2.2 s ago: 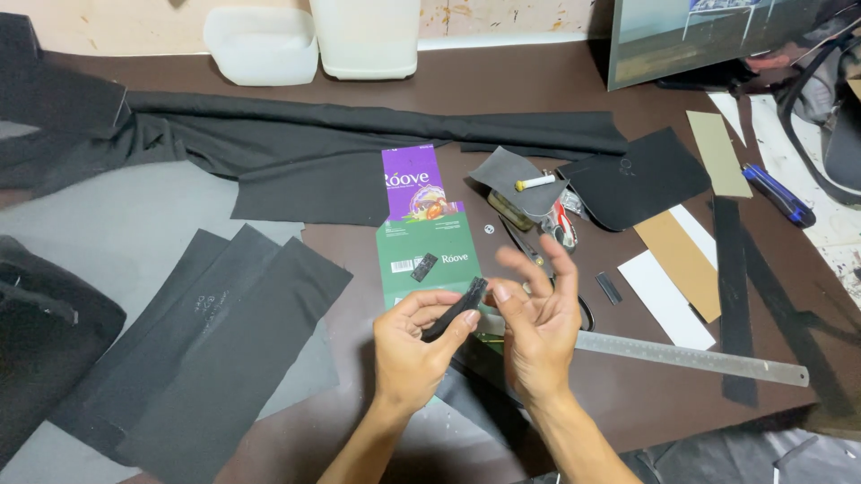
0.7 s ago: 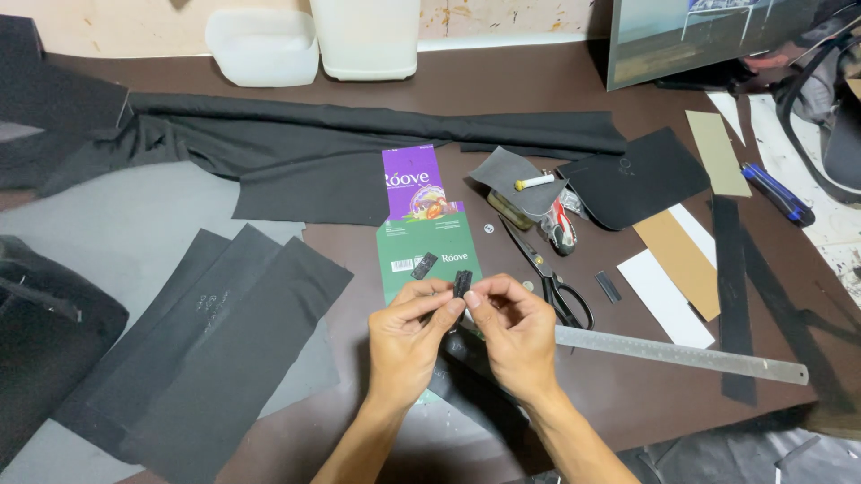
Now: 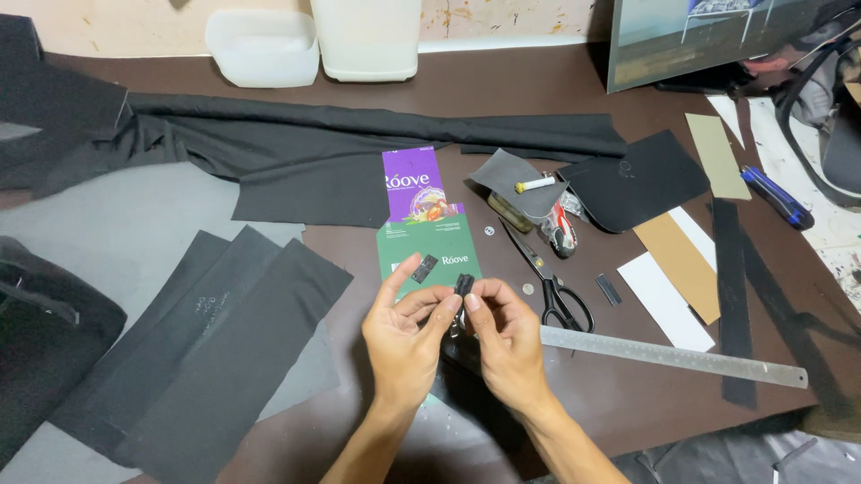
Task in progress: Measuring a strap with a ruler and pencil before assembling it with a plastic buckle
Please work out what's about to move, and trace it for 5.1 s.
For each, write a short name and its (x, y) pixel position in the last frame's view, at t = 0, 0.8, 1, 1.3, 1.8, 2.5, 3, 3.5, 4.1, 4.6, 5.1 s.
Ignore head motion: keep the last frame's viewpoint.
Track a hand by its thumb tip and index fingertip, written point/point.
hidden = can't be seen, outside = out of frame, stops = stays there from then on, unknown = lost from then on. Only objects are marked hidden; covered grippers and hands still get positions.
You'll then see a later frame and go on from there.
left hand: (456, 301)/(419, 257) (462, 305)/(434, 275) (461, 305)/(436, 276) (459, 304)/(436, 282) (460, 304)/(440, 288) (457, 297)/(439, 284) (457, 288)/(438, 280) (463, 282)/(426, 242) (461, 285)/(423, 234) (464, 289)/(411, 233) (457, 289)/(418, 241)
right hand: (470, 297)/(468, 307) (472, 296)/(473, 304) (474, 294)/(473, 306) (476, 300)/(472, 300) (485, 296)/(478, 297) (483, 290)/(475, 292) (470, 284)/(465, 284) (470, 280)/(463, 285) (470, 282)/(465, 287) (466, 281)/(462, 287) (465, 275)/(463, 272)

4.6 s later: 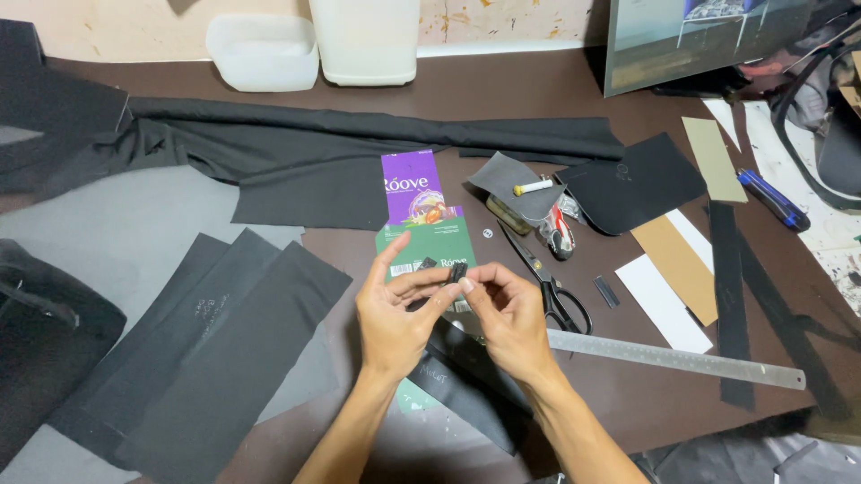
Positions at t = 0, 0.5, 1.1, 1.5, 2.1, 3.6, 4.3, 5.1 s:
black zippered strap panel: (463, 374) (464, 373) (466, 375) (466, 380) (461, 383) (452, 363) (398, 369) (395, 375)
left hand: (463, 290)/(410, 234) (455, 290)/(417, 243) (451, 293)/(446, 285) (450, 300)/(448, 297) (451, 313)/(448, 298) (436, 293)/(439, 280) (432, 283)/(443, 250) (443, 291)/(456, 263)
right hand: (464, 282)/(460, 288) (464, 276)/(462, 273) (476, 278)/(468, 264) (470, 285)/(478, 274) (471, 313)/(500, 282) (440, 359)/(450, 304) (410, 385)/(405, 357) (412, 415)/(417, 398)

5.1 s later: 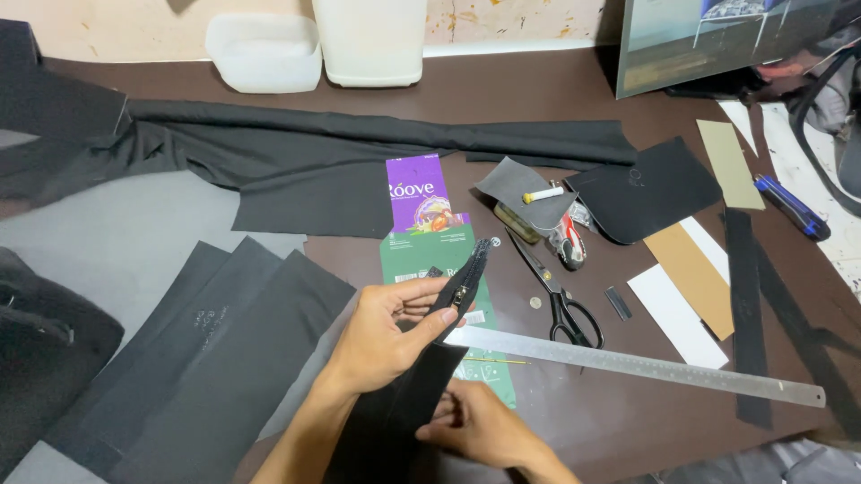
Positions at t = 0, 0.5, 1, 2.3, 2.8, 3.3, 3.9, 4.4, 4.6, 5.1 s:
black zippered strap panel: (401, 397) (433, 376) (415, 380) (374, 379) (369, 374) (390, 373) (352, 373) stops
small black leather tab: (435, 273) (435, 273) (435, 273) (429, 283) (433, 284) (484, 300) (459, 362) (455, 362) (455, 367) (451, 369)
left hand: (452, 314)/(465, 282) (443, 321)/(452, 304) (413, 320)/(416, 296) (387, 313)/(388, 290) (394, 285)/(390, 261) (421, 287)/(411, 261) (437, 352)/(436, 341) (434, 366)/(445, 343) (458, 386)/(436, 330) (451, 378)/(436, 346)
right hand: (417, 435)/(423, 417) (612, 303)/(633, 285) (608, 309)/(621, 288) (443, 289)/(434, 270) (448, 287)/(448, 278) (501, 311)/(502, 301) (482, 379)/(482, 362) (478, 376)/(484, 346) (475, 384)/(481, 343) (477, 374)/(485, 338)

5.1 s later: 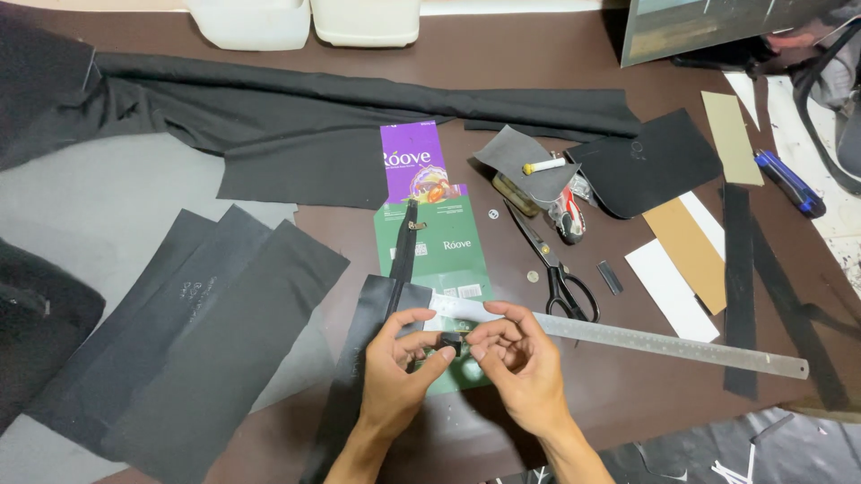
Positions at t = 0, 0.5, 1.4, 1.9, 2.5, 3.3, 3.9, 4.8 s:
small black leather tab: (451, 342) (454, 345) (444, 359) (457, 380) (455, 382) (457, 380) (455, 361) (461, 345)
thin yellow stick: hidden hidden (463, 320) (522, 370) (521, 371) (525, 370) (474, 322) hidden
left hand: (450, 351)/(435, 319) (454, 356)/(436, 315) (449, 370)/(426, 308) (457, 385)/(446, 320) (454, 378)/(455, 333) (456, 377)/(456, 327) (459, 370)/(428, 309) (444, 343)/(427, 302)
right hand: (477, 347)/(485, 311) (468, 347)/(478, 309) (497, 334)/(481, 319) (523, 370)/(529, 366) (519, 372)/(525, 367) (523, 371)/(528, 368) (482, 335)/(480, 323) (483, 337)/(485, 350)

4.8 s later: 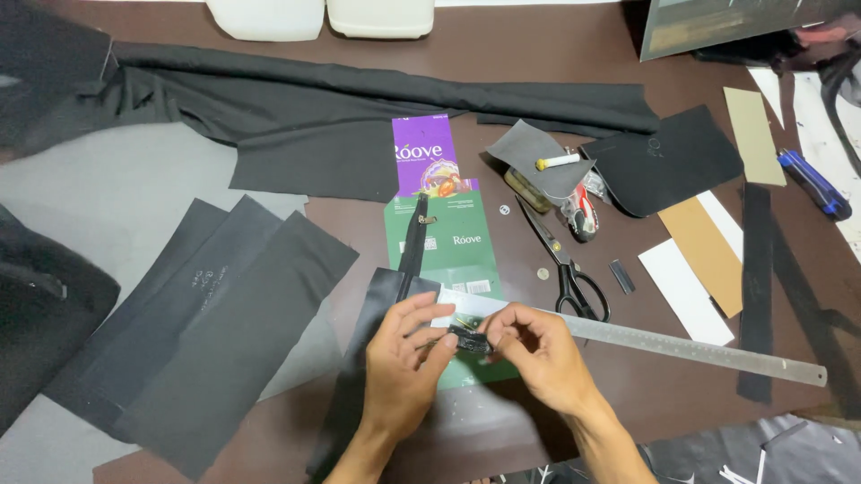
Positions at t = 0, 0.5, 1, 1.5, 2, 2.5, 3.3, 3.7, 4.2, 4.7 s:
black zippered strap panel: (361, 342) (361, 342) (361, 342) (391, 339) (391, 338) (414, 375) (373, 403) stops
small black leather tab: (470, 342) (466, 310) (472, 299) (496, 293) (498, 278) (495, 279) (480, 292) stops
left hand: (452, 339)/(436, 297) (450, 320)/(438, 304) (458, 317)/(447, 298) (427, 224)/(400, 198) (425, 214)/(420, 202) (449, 295)/(446, 280) (469, 334)/(435, 279) (470, 328)/(424, 277) stops
right hand: (492, 333)/(493, 347) (483, 321)/(479, 290) (485, 301)/(487, 283) (508, 296)/(515, 277) (512, 281)/(519, 260) (511, 280)/(520, 253) (494, 293)/(505, 270) stops

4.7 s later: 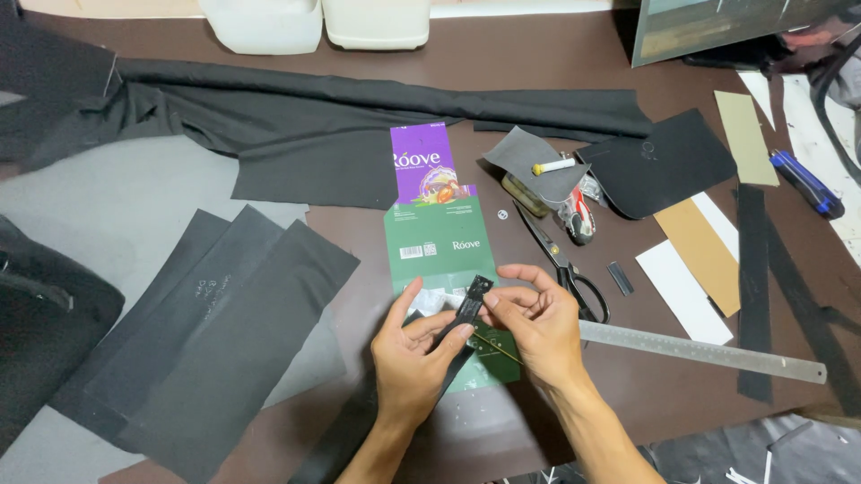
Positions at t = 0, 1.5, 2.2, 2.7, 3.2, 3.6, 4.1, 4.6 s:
left hand: (467, 327)/(420, 281) (469, 328)/(423, 283) (470, 328)/(430, 285) (470, 328)/(424, 281) (471, 327)/(425, 282) (470, 327)/(424, 281) (471, 328)/(438, 287) (471, 327)/(429, 284)

